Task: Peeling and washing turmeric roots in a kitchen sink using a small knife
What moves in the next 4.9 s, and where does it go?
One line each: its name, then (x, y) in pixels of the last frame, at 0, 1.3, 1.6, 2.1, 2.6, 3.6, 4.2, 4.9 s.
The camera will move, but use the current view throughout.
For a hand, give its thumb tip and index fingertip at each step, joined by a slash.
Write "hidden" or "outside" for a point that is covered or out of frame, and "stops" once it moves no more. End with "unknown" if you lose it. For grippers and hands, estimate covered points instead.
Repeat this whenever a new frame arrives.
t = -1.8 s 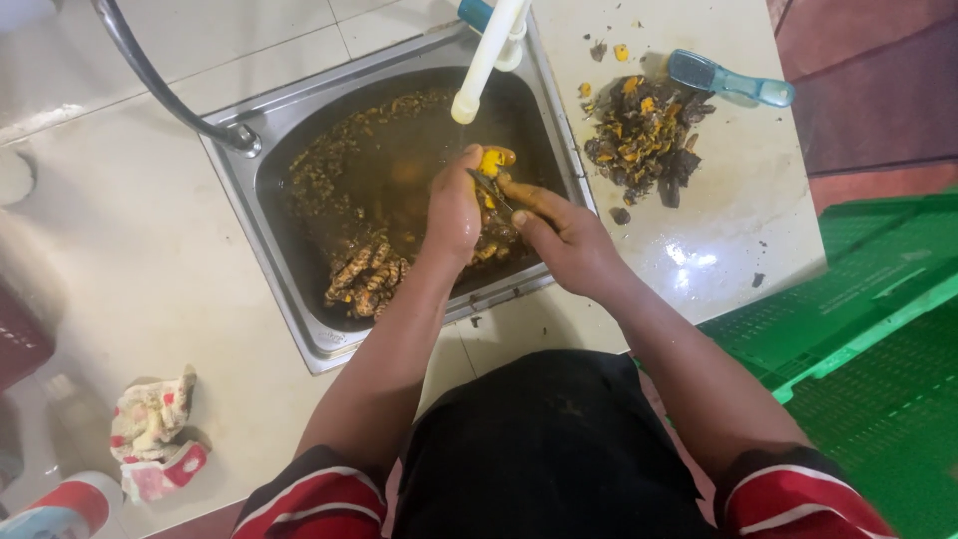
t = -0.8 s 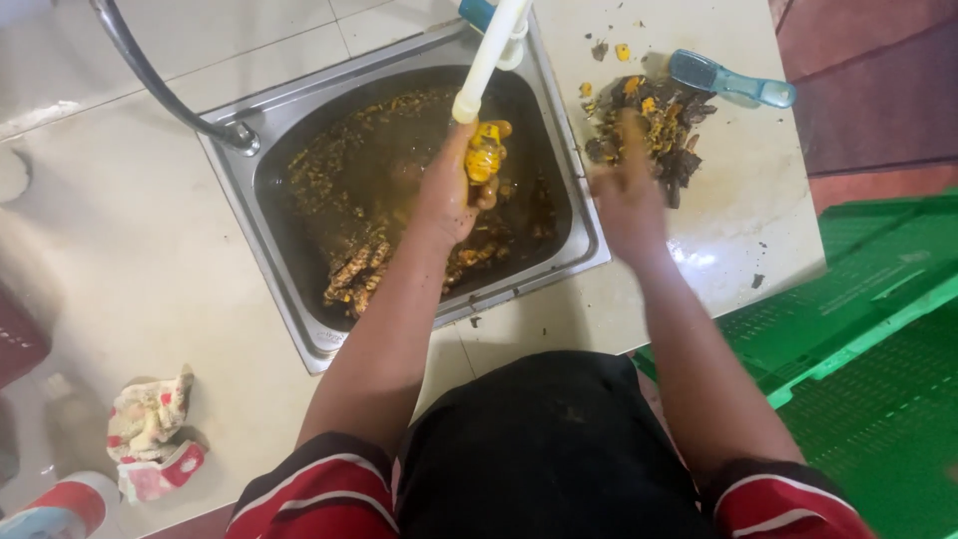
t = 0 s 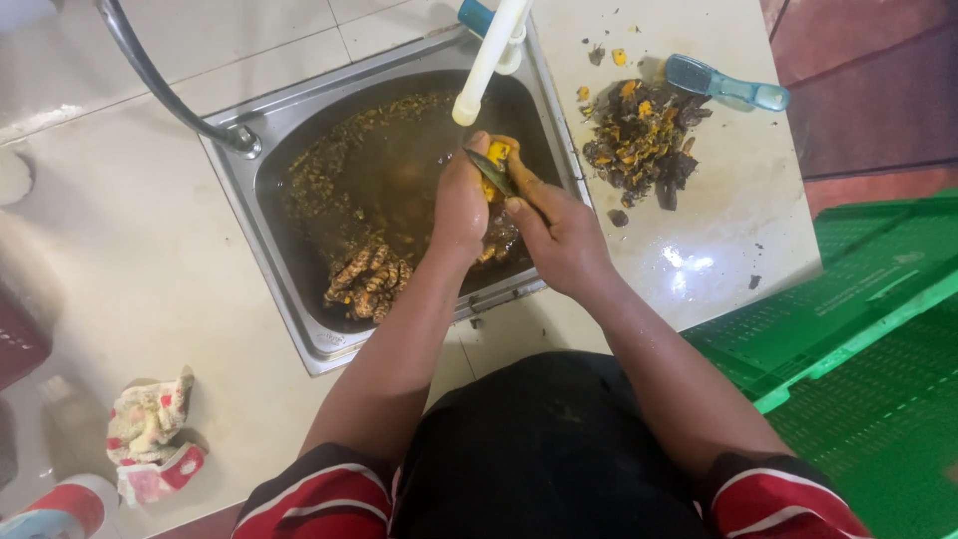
yellow partly peeled turmeric root: (494, 166) (495, 176) (496, 178) (499, 172) (468, 151) (498, 174) (486, 154) (489, 151)
small knife: (498, 178) (501, 180) (502, 184) (560, 169) (546, 169) (517, 169) (503, 184) (490, 180)
left hand: (480, 137)/(517, 150) (491, 137)/(511, 143) (502, 136)/(514, 140) (486, 128)/(506, 159) (446, 107)/(484, 129) (494, 139)/(511, 154) (476, 118)/(500, 125) (480, 114)/(485, 123)
right hand: (516, 204)/(514, 164) (523, 212)/(512, 179) (523, 208)/(512, 183) (564, 173)/(565, 143) (638, 160)/(669, 125) (523, 176)/(516, 152) (515, 216)/(518, 153) (506, 207)/(501, 162)

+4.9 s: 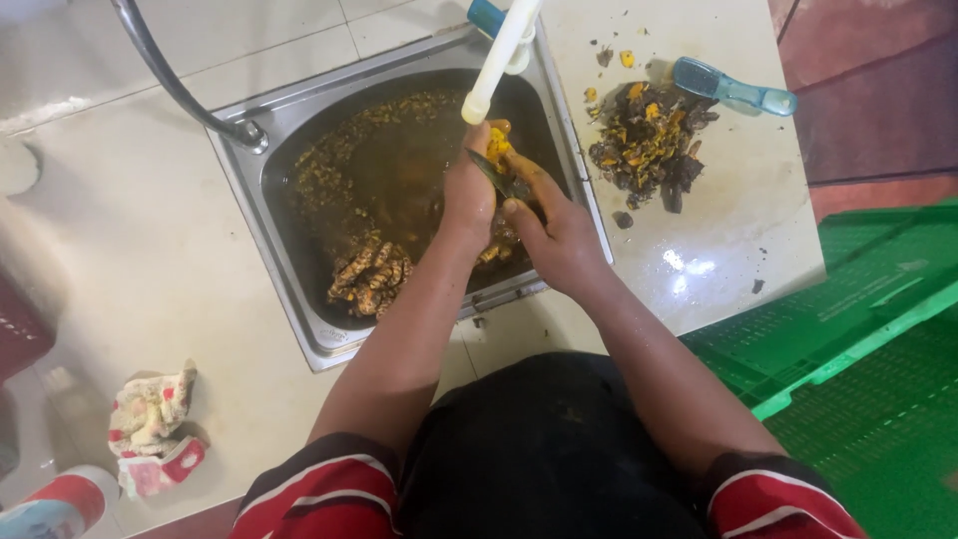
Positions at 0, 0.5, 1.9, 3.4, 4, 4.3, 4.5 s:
small knife: (498, 178) (500, 172) (486, 178) (517, 161) (503, 172) (494, 178) (493, 178)
left hand: (490, 112)/(493, 122) (479, 138)/(501, 134) (464, 121)/(500, 130) (482, 128)/(498, 128) (461, 118)/(496, 140) (476, 117)/(503, 139) (470, 120)/(498, 141)
right hand: (514, 206)/(509, 160) (514, 199)/(512, 170) (497, 202)/(507, 148) (527, 184)/(520, 158) (603, 174)/(650, 117) (509, 207)/(511, 154) (511, 209)/(512, 160)

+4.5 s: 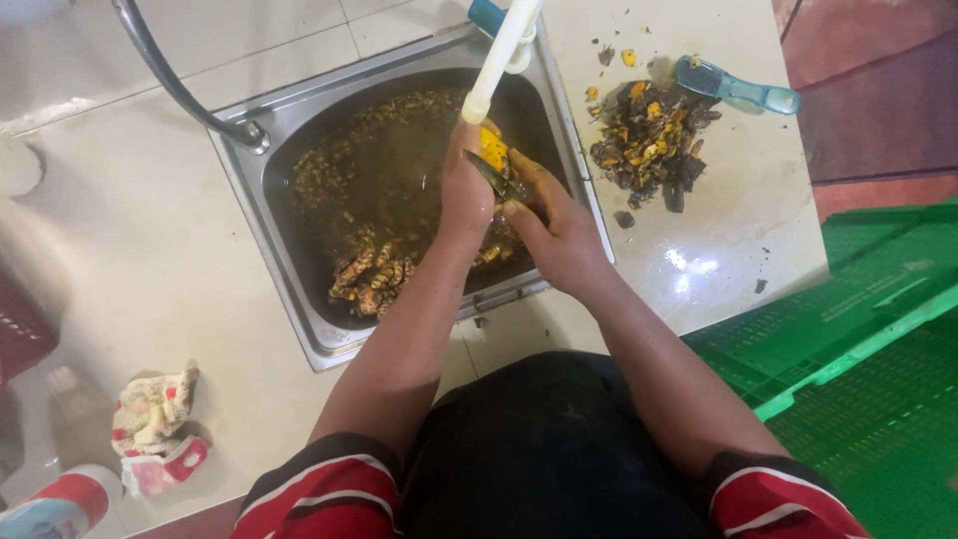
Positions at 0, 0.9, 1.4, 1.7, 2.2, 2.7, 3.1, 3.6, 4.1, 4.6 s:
yellow partly peeled turmeric root: (493, 151) (495, 154) (513, 165) (489, 150) (495, 148) (490, 153) (491, 148) (473, 149) (491, 154) (489, 163)
left hand: (471, 120)/(499, 141) (464, 128)/(508, 142) (502, 123)/(511, 114) (452, 102)/(503, 129) (490, 111)/(493, 122) (480, 125)/(491, 141) (477, 129)/(494, 138) (450, 109)/(480, 126) (483, 125)/(500, 136) (468, 133)/(487, 150)
right hand: (512, 209)/(513, 160) (516, 197)/(508, 162) (536, 166)/(529, 159) (592, 167)/(606, 140) (507, 204)/(515, 151) (512, 201)/(506, 159) (511, 193)/(504, 156) (641, 154)/(661, 122) (505, 208)/(512, 147) (520, 204)/(518, 163)

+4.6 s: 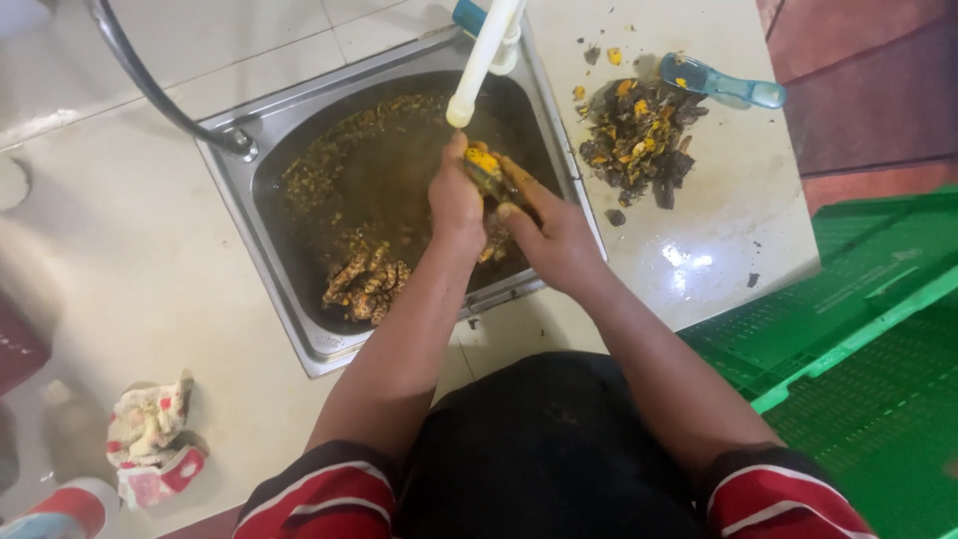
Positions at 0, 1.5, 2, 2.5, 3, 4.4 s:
yellow partly peeled turmeric root: (482, 165) (480, 164) (487, 166) (497, 185) (487, 166) (500, 177)
left hand: (461, 135)/(481, 152) (475, 128)/(505, 131) (478, 142)/(508, 139) (488, 156)/(520, 148) (474, 132)/(502, 129) (491, 151)/(516, 146)
right hand: (514, 205)/(511, 165) (544, 194)/(561, 187) (502, 219)/(503, 167) (507, 196)/(510, 173) (605, 161)/(624, 119) (511, 216)/(507, 188)

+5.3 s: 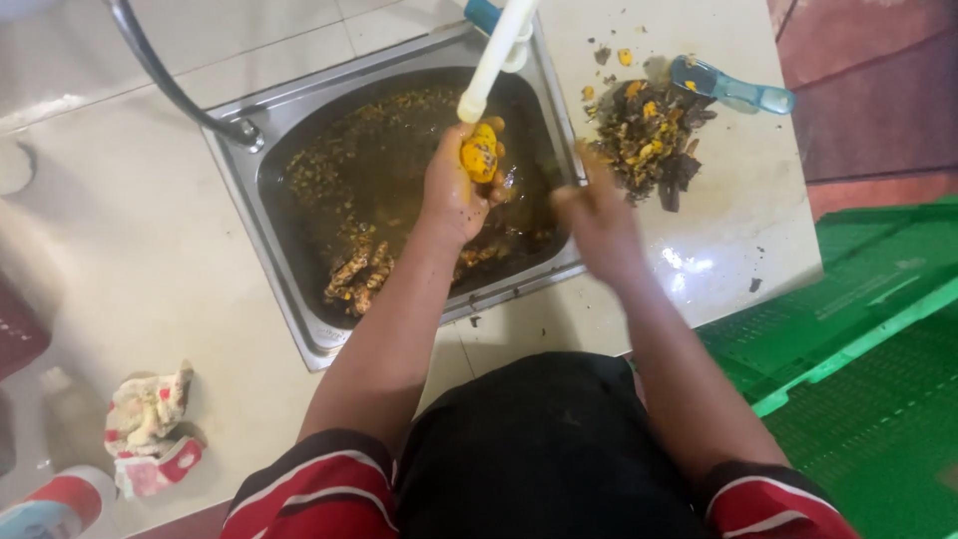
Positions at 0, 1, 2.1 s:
yellow partly peeled turmeric root: (479, 154) (496, 162) (511, 189)
small knife: hidden (488, 179) (519, 173)
left hand: (469, 121)/(498, 126) (495, 139)/(522, 140) (500, 164)/(525, 158)
right hand: (551, 194)/(569, 143) (501, 199)/(507, 178) (525, 184)/(523, 183)

